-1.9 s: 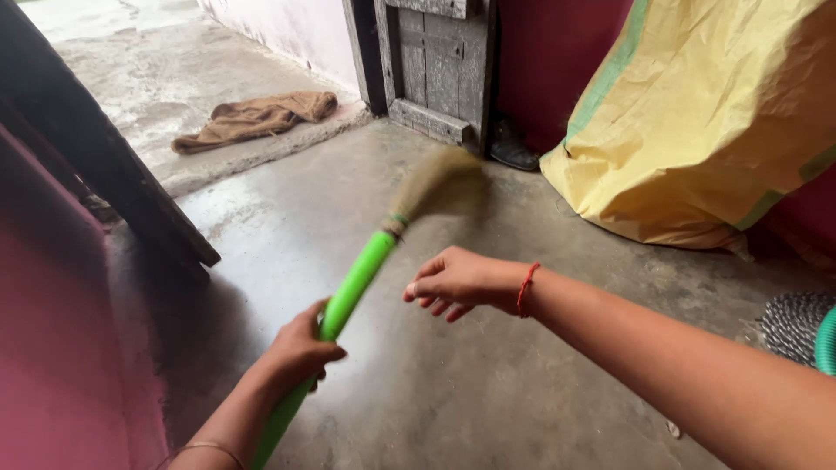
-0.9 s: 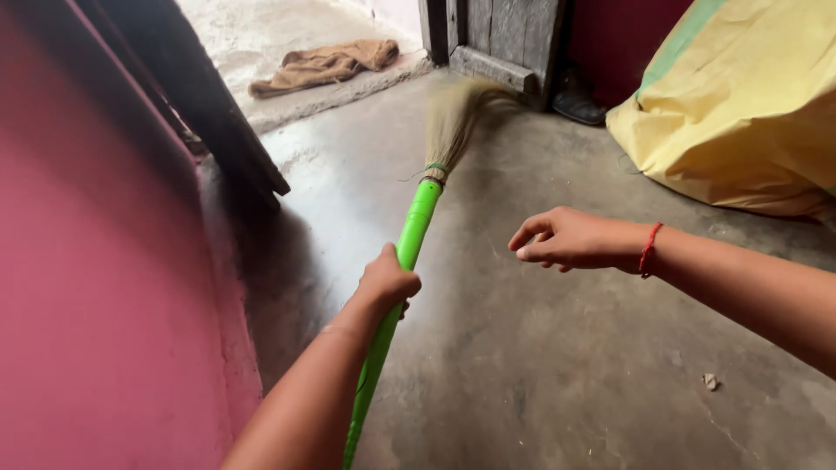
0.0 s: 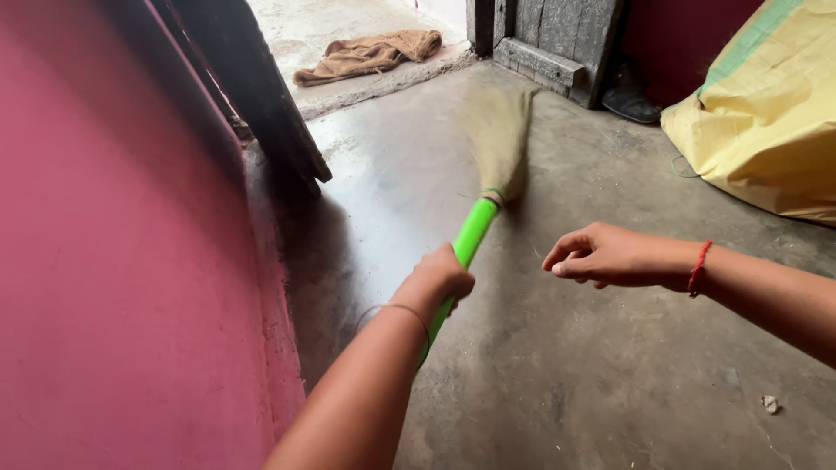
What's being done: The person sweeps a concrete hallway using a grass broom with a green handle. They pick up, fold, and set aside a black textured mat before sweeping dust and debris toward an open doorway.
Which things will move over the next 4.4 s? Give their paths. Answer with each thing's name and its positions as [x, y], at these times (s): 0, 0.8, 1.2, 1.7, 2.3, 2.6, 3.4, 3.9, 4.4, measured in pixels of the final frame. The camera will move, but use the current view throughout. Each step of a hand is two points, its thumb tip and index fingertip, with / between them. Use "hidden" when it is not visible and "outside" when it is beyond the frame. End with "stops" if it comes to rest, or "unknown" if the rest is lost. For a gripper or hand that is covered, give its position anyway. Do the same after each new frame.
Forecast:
grass broom with green handle: [479, 218] [527, 246] [538, 230] [529, 227] [519, 222] [506, 196] [468, 146] [450, 129] [469, 133]
left hand: [458, 282]/[452, 264] [459, 302]/[470, 280] [454, 287]/[471, 264] [425, 249]/[460, 232] [391, 219]/[431, 208] [387, 201]/[421, 189] [360, 164]/[387, 152] [397, 190]/[387, 176] [509, 169]/[488, 187]
right hand: [552, 270]/[549, 275] [558, 252]/[553, 254] [555, 253]/[551, 254] [564, 247]/[556, 248] [581, 241]/[567, 239] [608, 236]/[597, 233] [588, 239]/[577, 238] [579, 237]/[570, 237] [508, 220]/[501, 238]

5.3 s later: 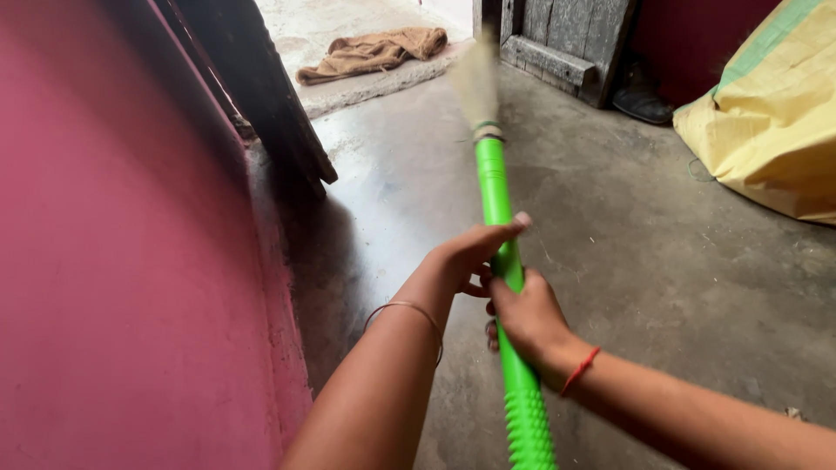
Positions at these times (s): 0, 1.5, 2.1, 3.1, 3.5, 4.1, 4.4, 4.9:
grass broom with green handle: [492, 176] [535, 216] [525, 204] [508, 176] [492, 240] [531, 241] [561, 265] [502, 356]
left hand: [521, 224]/[505, 243] [457, 292]/[464, 266] [504, 308]/[490, 290] [470, 248]/[465, 242] [442, 274]/[425, 266] [479, 267]/[459, 261] [485, 260]/[465, 259] [418, 312]/[408, 321]
right hand: [489, 280]/[493, 287] [551, 248]/[539, 241] [498, 272]/[495, 298] [530, 266]/[553, 251] [545, 313]/[560, 291] [600, 316]/[617, 291] [649, 323]/[664, 292] [567, 409]/[576, 378]

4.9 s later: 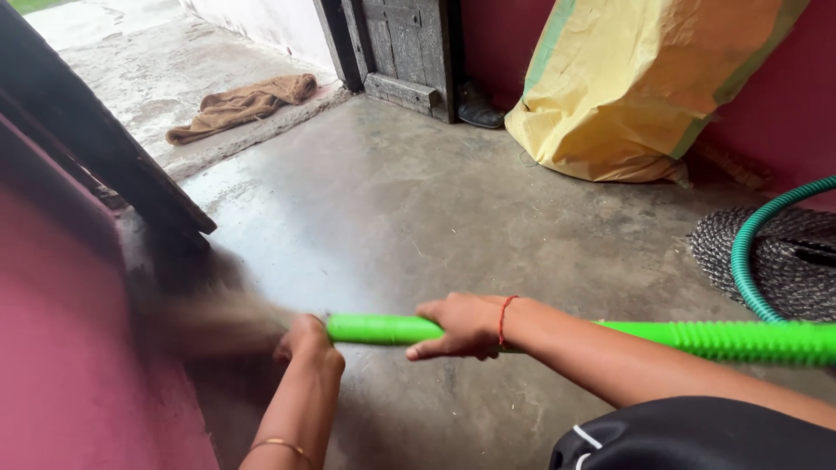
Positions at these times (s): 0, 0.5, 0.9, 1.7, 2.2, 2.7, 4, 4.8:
grass broom with green handle: [359, 329] [471, 256] [407, 285] [380, 216] [366, 267] [399, 230] [413, 245] [419, 249]
left hand: [313, 317]/[311, 327] [379, 307]/[370, 315] [397, 295]/[392, 301] [412, 253]/[389, 264] [344, 327]/[334, 305] [380, 293]/[369, 279] [373, 274]/[374, 258] [386, 260]/[380, 245]
right hand: [410, 356]/[429, 333] [497, 283]/[515, 285] [447, 317]/[462, 306] [434, 241]/[426, 246] [423, 266]/[422, 265] [430, 259]/[430, 257] [439, 244]/[439, 240] [445, 231]/[446, 232]

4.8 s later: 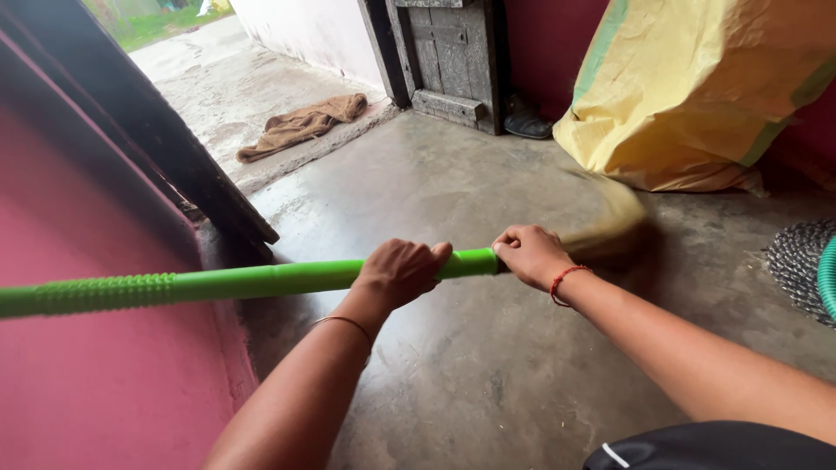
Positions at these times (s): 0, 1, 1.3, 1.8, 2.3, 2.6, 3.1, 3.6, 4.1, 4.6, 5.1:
grass broom with green handle: [470, 262] [477, 286] [474, 250] [485, 277] [498, 282] [500, 276] [504, 302] [512, 320] stops
left hand: [437, 272]/[432, 258] [444, 298]/[440, 276] [439, 269]/[432, 247] [449, 297]/[442, 271] [468, 311]/[460, 284] [472, 303]/[456, 278] [467, 313]/[473, 300] [509, 286]/[518, 272] [602, 240]/[625, 222] [680, 259]/[689, 242] [720, 306]/[724, 279]
right hand: [497, 246]/[498, 247] [508, 237]/[506, 243] [510, 227]/[509, 233] [513, 231]/[510, 241] [511, 232]/[511, 246] [513, 233]/[513, 245] [553, 238]/[560, 225] [667, 240]/[661, 220] [760, 279]/[753, 260] [795, 318]/[780, 287] [814, 327]/[809, 291]

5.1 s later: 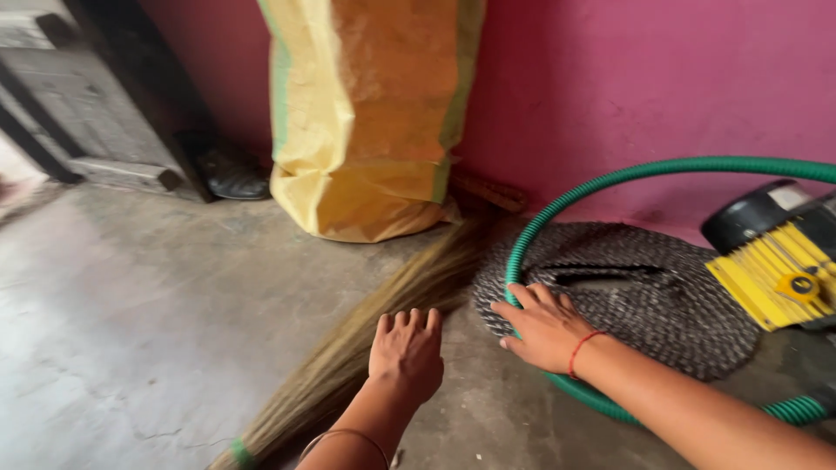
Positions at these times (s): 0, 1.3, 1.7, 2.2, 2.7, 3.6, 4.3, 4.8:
yellow and black water pump: [784, 261] [784, 261] [784, 261] [784, 261] outside outside outside outside
green ribbed hose: [516, 261] [536, 282] [535, 268] [551, 243] [610, 212] [767, 203] [740, 203] [594, 234]
left hand: [429, 356]/[428, 319] [533, 368]/[516, 344] [560, 348]/[531, 329] [674, 321]/[633, 276] outside/[820, 246] outside outside [627, 317]/[612, 285]
right hand: [506, 343]/[496, 302] [564, 406]/[564, 367] [579, 395]/[579, 371] [788, 286]/[833, 248] outside outside outside [785, 293]/[820, 259]

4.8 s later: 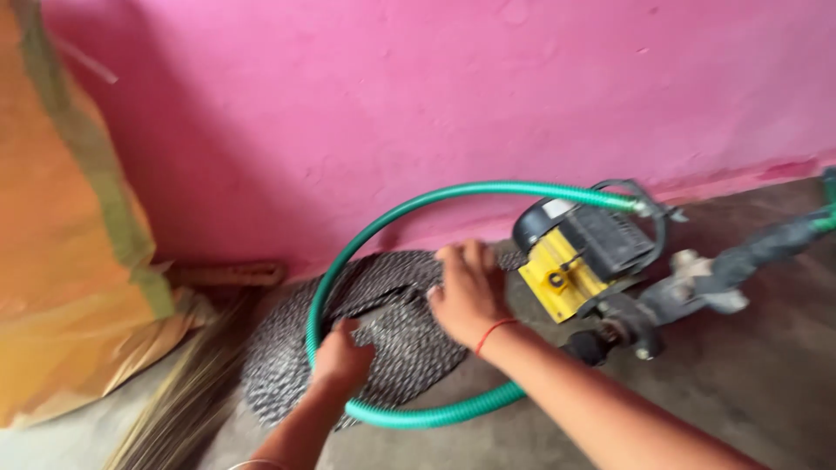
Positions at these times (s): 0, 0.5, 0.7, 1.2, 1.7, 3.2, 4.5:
black textured woven mat: [376, 326] [361, 329] [355, 334] [339, 332] [266, 354] [82, 340] [178, 256]
left hand: [367, 350]/[352, 323] [306, 412]/[278, 398] [297, 407]/[243, 418] [274, 357]/[261, 357] [179, 279]/[181, 286] outside outside
right hand: [433, 291]/[439, 257] [359, 377]/[351, 341] [363, 383]/[354, 347] [342, 346]/[331, 302] [210, 368]/[244, 306] outside [28, 77]/[13, 50]

